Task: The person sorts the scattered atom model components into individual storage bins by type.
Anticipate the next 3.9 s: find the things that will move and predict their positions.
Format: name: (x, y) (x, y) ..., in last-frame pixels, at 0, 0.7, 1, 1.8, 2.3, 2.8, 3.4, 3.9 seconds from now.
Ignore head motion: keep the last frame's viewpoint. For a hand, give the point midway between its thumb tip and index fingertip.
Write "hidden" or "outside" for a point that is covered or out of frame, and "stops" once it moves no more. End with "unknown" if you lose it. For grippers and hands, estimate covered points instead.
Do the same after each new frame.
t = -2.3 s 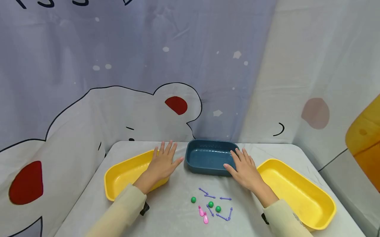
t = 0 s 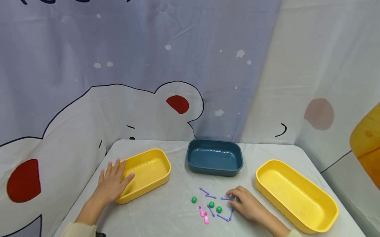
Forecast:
purple plastic bond stick: (226, 199) (227, 199) (227, 199) (226, 199) (223, 189) (208, 179) (193, 171) (181, 167)
right hand: (224, 198) (225, 199) (225, 199) (227, 199) (223, 190) (208, 179) (195, 172) (181, 167)

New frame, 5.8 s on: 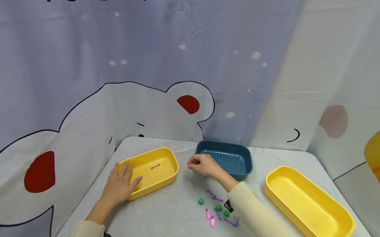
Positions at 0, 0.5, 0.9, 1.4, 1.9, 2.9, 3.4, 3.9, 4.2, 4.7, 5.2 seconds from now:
purple plastic bond stick: (217, 199) (217, 199) (217, 199) (217, 199) (217, 199) (219, 199) (211, 186) (195, 179) (187, 175) (171, 170) (162, 165)
right hand: (186, 165) (208, 177) (217, 186) (220, 197) (219, 200) (221, 197) (213, 185) (196, 177) (189, 173) (174, 168) (165, 164)

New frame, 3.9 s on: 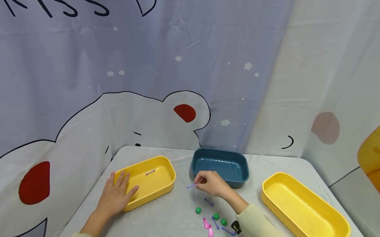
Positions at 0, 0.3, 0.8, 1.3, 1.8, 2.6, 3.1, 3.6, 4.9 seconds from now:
purple plastic bond stick: (192, 186) (184, 182) (168, 176) (159, 172) (156, 169) (156, 185) (156, 185) hidden hidden
right hand: (194, 184) (186, 180) (171, 175) (161, 171) (158, 168) (164, 164) (183, 171) (200, 178) (209, 199)

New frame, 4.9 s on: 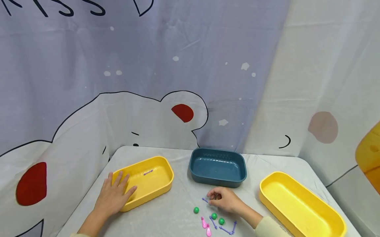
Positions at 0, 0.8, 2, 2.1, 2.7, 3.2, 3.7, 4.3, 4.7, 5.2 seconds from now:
purple plastic bond stick: (206, 201) (206, 201) (205, 195) (204, 193) (193, 185) (180, 179) (170, 174) (162, 170) (160, 167) (157, 172)
right hand: (206, 199) (206, 203) (206, 195) (205, 193) (194, 184) (182, 178) (172, 175) (163, 170) (161, 168) (160, 163)

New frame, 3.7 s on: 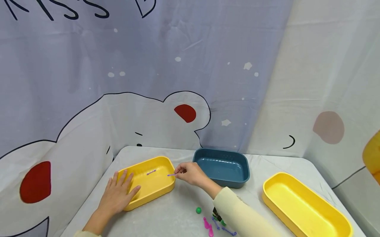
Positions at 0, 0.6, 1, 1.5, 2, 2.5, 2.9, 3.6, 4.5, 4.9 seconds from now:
purple plastic bond stick: (172, 174) (164, 169) (162, 167) (159, 171) stops
right hand: (174, 175) (165, 170) (164, 168) (162, 164) (171, 165) (180, 172) (194, 176) (218, 191) (234, 213) (234, 219)

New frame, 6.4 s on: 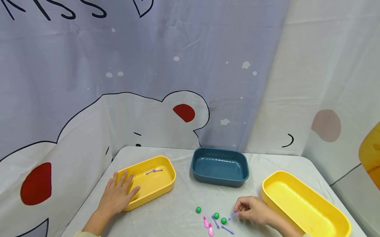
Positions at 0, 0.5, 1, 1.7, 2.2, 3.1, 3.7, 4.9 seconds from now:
purple plastic bond stick: (233, 216) (220, 206) (209, 196) (191, 186) (179, 179) (161, 173) (159, 171) (165, 181)
right hand: (233, 212) (221, 202) (210, 194) (192, 184) (181, 177) (162, 170) (158, 165) (191, 172)

